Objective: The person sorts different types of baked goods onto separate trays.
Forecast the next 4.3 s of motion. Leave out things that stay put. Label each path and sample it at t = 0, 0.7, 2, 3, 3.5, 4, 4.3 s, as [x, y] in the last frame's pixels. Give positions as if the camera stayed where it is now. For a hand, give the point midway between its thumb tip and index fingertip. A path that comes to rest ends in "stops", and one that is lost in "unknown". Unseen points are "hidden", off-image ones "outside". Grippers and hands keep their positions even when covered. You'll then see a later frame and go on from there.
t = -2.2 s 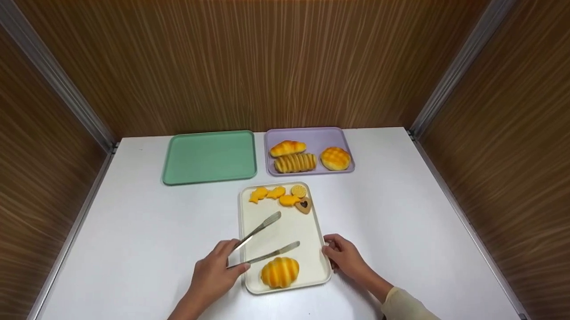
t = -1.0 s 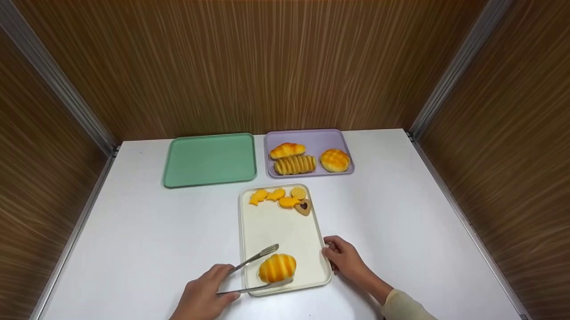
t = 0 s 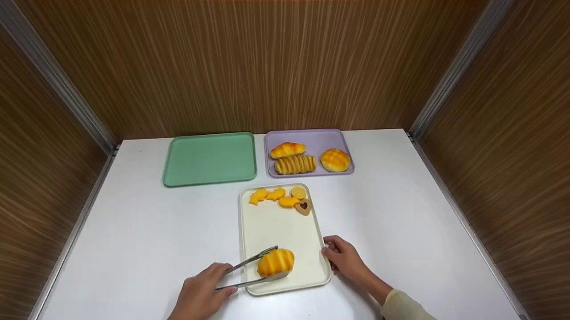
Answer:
metal tongs: [248, 271] [252, 262] [272, 213] [290, 172] [301, 153] [307, 152] [310, 149]
striped oval bread roll: [276, 262] [279, 251] [297, 199] [308, 160] [314, 142] stops
left hand: [240, 276] [244, 265] [267, 216] [286, 176] [298, 160] [306, 158] [308, 158]

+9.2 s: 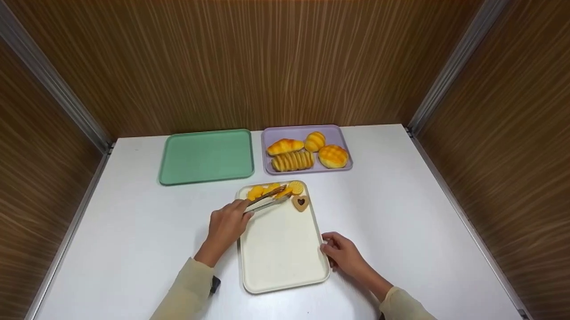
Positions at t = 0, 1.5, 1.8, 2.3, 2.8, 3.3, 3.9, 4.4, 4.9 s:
metal tongs: [265, 200] [247, 197] [240, 190] [225, 173] [225, 171] [231, 182] [236, 203] stops
fish-shaped orange cracker: [282, 193] [267, 186] [260, 178] [238, 162] stops
left hand: [257, 205] [241, 202] [233, 196] [221, 182] [221, 180] [225, 189] [231, 211] stops

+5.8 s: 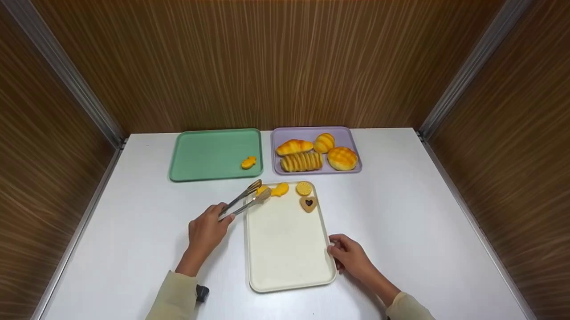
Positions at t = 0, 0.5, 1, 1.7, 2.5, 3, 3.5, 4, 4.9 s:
metal tongs: [242, 201] [245, 202] [245, 202] [240, 197] [221, 173] [215, 168] [220, 167] [247, 185] [263, 197]
fish-shaped orange cracker: [261, 190] [262, 192] [260, 193] [255, 188] [235, 161] [224, 158] stops
left hand: [236, 209] [239, 209] [238, 209] [233, 203] [218, 182] [214, 178] [217, 178] [240, 194] [253, 202]

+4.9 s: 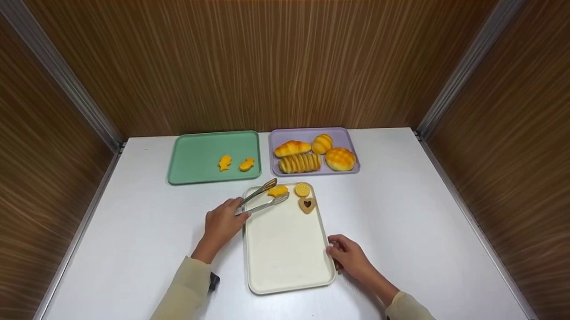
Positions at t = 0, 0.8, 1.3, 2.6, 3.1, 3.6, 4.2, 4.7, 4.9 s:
metal tongs: [261, 199] [263, 199] [264, 200] [221, 180] [206, 175] [190, 176] [202, 181] [234, 189] [250, 198]
fish-shaped orange cracker: [279, 190] [279, 190] [281, 192] [236, 167] [218, 162] [199, 166] stops
left hand: [252, 204] [255, 203] [256, 204] [217, 189] [202, 184] [188, 187] [198, 192] [227, 197] [243, 204]

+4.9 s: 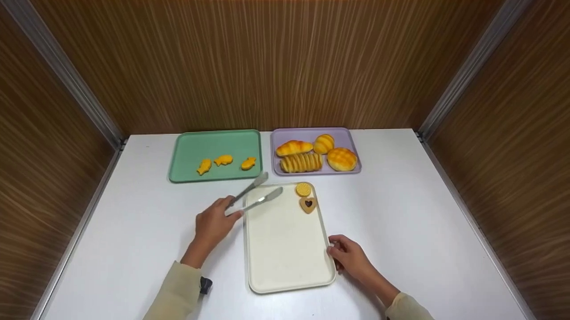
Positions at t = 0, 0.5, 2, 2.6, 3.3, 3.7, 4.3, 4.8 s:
metal tongs: [251, 196] [277, 212] [284, 208] [273, 199] [243, 184] [225, 181] [216, 176] [217, 175]
heart-shaped jam cookie: [308, 204] [308, 204] [308, 205] [295, 194] [263, 175] [242, 170] [228, 167] [230, 168]
left hand: [244, 203] [268, 214] [279, 211] [266, 203] [238, 191] [220, 189] [211, 184] [211, 184]

